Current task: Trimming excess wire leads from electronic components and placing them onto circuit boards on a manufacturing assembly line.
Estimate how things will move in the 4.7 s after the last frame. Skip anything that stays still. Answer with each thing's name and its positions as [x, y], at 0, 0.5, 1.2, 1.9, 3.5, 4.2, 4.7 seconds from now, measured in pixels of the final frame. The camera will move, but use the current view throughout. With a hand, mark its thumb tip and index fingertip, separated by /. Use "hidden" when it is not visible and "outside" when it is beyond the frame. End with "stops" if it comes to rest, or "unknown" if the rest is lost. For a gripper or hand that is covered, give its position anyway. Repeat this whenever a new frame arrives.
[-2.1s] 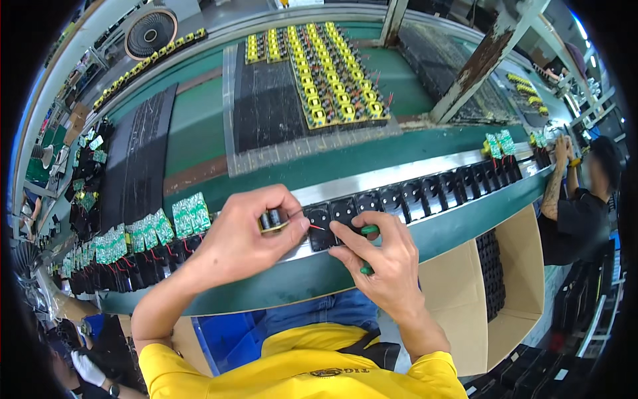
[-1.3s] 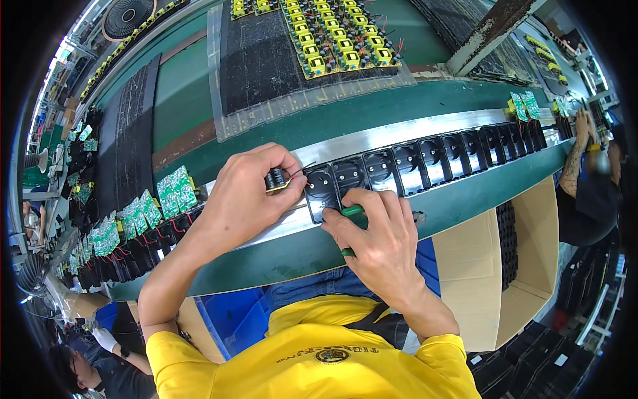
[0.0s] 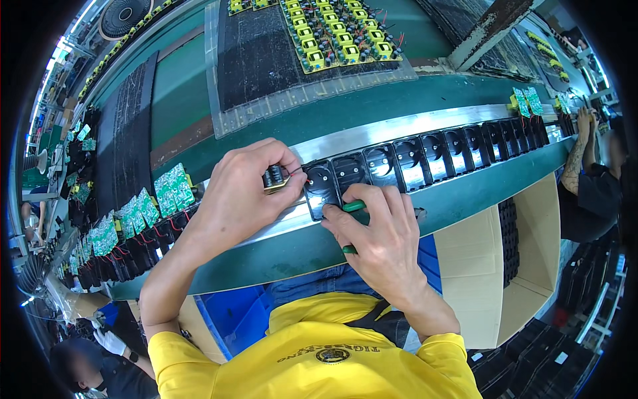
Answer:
green-handled wire cutters: [352, 226] [351, 225] [350, 225] [385, 179] [369, 218] [369, 219] [371, 206]
small circuit board with wire leads: [275, 179] [281, 180] [279, 184] [277, 188] [290, 186] [298, 185] [299, 186]

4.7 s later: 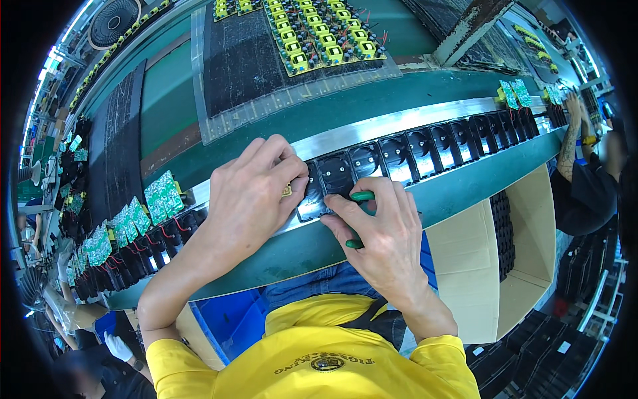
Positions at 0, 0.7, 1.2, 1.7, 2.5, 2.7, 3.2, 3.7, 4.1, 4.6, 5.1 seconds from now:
green-handled wire cutters: [358, 205] [357, 171] [331, 148] [322, 161] [350, 225] [378, 230] [406, 212] [434, 195] [430, 192] [379, 162] [424, 216]
small circuit board with wire leads: [285, 189] [293, 193] hidden hidden [279, 132] [215, 162] [191, 178] stops
small circuit board with wire leads: [249, 7] [249, 7] [249, 7] [249, 7] [249, 7] [249, 7] [249, 7] [255, 16] [236, 41] [272, 160] [286, 240]
black plastic housing: [310, 192] [310, 192] [310, 192] [310, 192] [301, 204] [235, 226] [218, 234] [218, 234] [218, 234] [218, 234] hidden
left hand: [290, 180]/[294, 176] [297, 185]/[295, 186] [306, 186]/[300, 183] [308, 188]/[305, 182] [285, 185]/[301, 157] [224, 213]/[239, 193] [225, 49]/[229, 27] [252, 24]/[248, 14] [241, 51]/[228, 47] [291, 181]/[291, 140] [301, 275]/[302, 237]

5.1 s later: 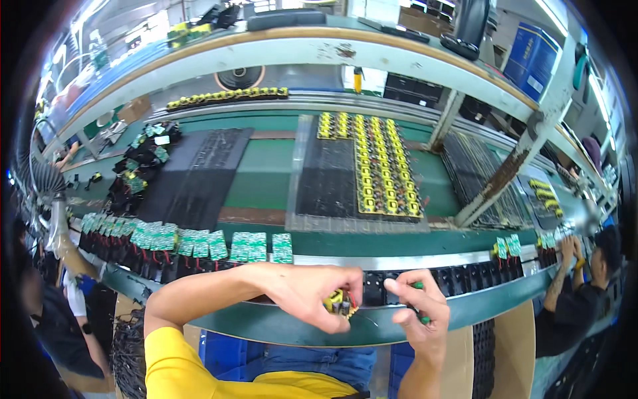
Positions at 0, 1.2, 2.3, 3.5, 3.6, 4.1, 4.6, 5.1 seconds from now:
green-handled wire cutters: [422, 301] [395, 313] [387, 313] [386, 269] [388, 268] [384, 314] stops
small circuit board with wire leads: [340, 303] [346, 266] [350, 273] [346, 277] [346, 279] [352, 276] stops
left hand: [343, 325]/[348, 306] [357, 278]/[354, 277] [349, 278]/[352, 275] [348, 276]/[356, 275] [347, 276]/[356, 274] [358, 278]/[360, 275] stops
right hand: [379, 314]/[383, 294] [376, 307]/[381, 297] [370, 307]/[377, 291] [401, 244]/[390, 251] [408, 238]/[398, 236] [375, 310]/[374, 302] stops

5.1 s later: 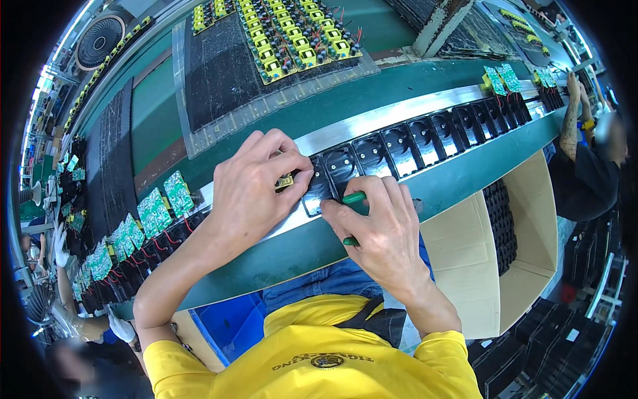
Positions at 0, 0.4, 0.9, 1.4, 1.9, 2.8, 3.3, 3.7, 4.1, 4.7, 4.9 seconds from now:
green-handled wire cutters: [352, 217] [352, 218] [367, 226] [340, 146] [332, 157] [403, 217] [393, 216] [414, 207] [400, 202] [355, 184] [404, 195]
small circuit board with wire leads: [284, 182] [285, 181] hidden hidden hidden [269, 142] [229, 162] [198, 181] stops
small circuit board with wire leads: [277, 70] [277, 70] [277, 70] [277, 70] [277, 70] [277, 70] [277, 70] [285, 75] [280, 80] [290, 179] [291, 231]
small circuit board with wire leads: [271, 55] [271, 55] [271, 55] [271, 55] [271, 55] [271, 55] [271, 55] [271, 55] [272, 61] [262, 65] [262, 65]
black plastic housing: [316, 187] [316, 187] [316, 187] [316, 187] [316, 187] [279, 216] [222, 238] stops
left hand: [296, 174]/[298, 171] [298, 174]/[299, 172] [302, 179]/[301, 180] [303, 181]/[301, 180] [305, 181]/[304, 175] [281, 199]/[294, 177] [244, 144]/[244, 122] [278, 82]/[277, 69] [273, 95]/[274, 70] [300, 189]/[327, 87] [313, 242]/[328, 160]
right hand: [339, 212]/[331, 208] [338, 213]/[332, 209] [317, 225]/[321, 196] [361, 95]/[326, 102] [332, 102]/[323, 126] [365, 218]/[358, 199] [351, 222]/[344, 197] [370, 213]/[368, 188] [351, 204]/[351, 177] [311, 178]/[302, 149] [320, 211]/[323, 193]

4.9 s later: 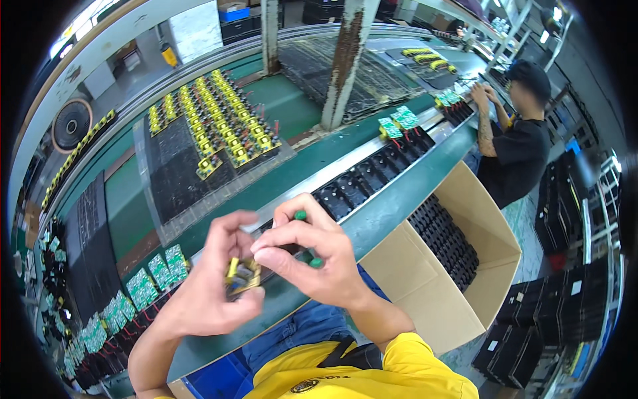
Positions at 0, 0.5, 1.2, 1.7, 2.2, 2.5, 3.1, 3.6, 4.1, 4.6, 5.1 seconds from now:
green-handled wire cutters: [308, 239] [347, 247] [311, 256] [314, 255] [332, 216] [294, 207] [286, 218] [315, 256] stops
small circuit board with wire leads: [242, 275] [253, 268] [242, 233] [246, 234] [247, 244] [253, 246] [259, 243] [260, 242] stops
left hand: [261, 285]/[259, 230] [281, 268]/[279, 263] [258, 239]/[255, 236] [257, 239]/[255, 236] [251, 245]/[257, 240] [255, 240]/[262, 238] [257, 238]/[261, 235] [264, 241]/[263, 239] [266, 233]/[268, 232] [266, 234]/[268, 231] [272, 232]/[272, 230]
right hand: [258, 261]/[256, 249] [283, 264]/[292, 248] [293, 259]/[291, 246] [292, 260]/[291, 248] [350, 183]/[310, 191] [319, 166]/[288, 179] [296, 173]/[286, 192] [300, 259]/[292, 247] [301, 259]/[293, 254] stops

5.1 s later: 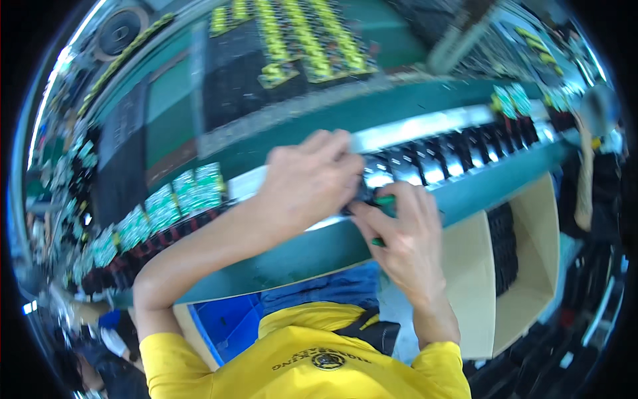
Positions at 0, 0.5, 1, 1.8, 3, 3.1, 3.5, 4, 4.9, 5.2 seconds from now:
green-handled wire cutters: [382, 219] [401, 214] [399, 162] [375, 164] [509, 147] [515, 147] [537, 138] [534, 136] [389, 224] [376, 267]
small circuit board with wire leads: [208, 186] [208, 186] [208, 186] [208, 186] [217, 175] [215, 174] [182, 192] [176, 206] stops
small circuit board with wire leads: [330, 179] [335, 179] [340, 180] [331, 175] hidden hidden hidden hidden [185, 199] [185, 199]
small circuit board with wire leads: [277, 75] [277, 75] [277, 75] [277, 75] [277, 75] [277, 75] [277, 75] [277, 75] [349, 208] [328, 282]
black plastic housing: [354, 195] [354, 195] [354, 195] [354, 195] [259, 226] [253, 228] [209, 238] [194, 238] stops
left hand: [344, 174]/[345, 171] [359, 174]/[357, 172] [337, 181]/[333, 180] [335, 184]/[330, 182] [273, 227]/[259, 206] [274, 226]/[256, 207] [227, 237]/[214, 224] [231, 125]/[224, 111] [318, 235]/[326, 210] [313, 322]/[314, 300]
right hand: [364, 218]/[361, 207] [384, 216]/[378, 205] [447, 122]/[391, 116] [388, 137]/[371, 127] [427, 194]/[452, 138] [487, 159]/[517, 126] [532, 135]/[544, 130] [526, 136]/[534, 122] [343, 236]/[326, 211] [318, 297]/[322, 285]

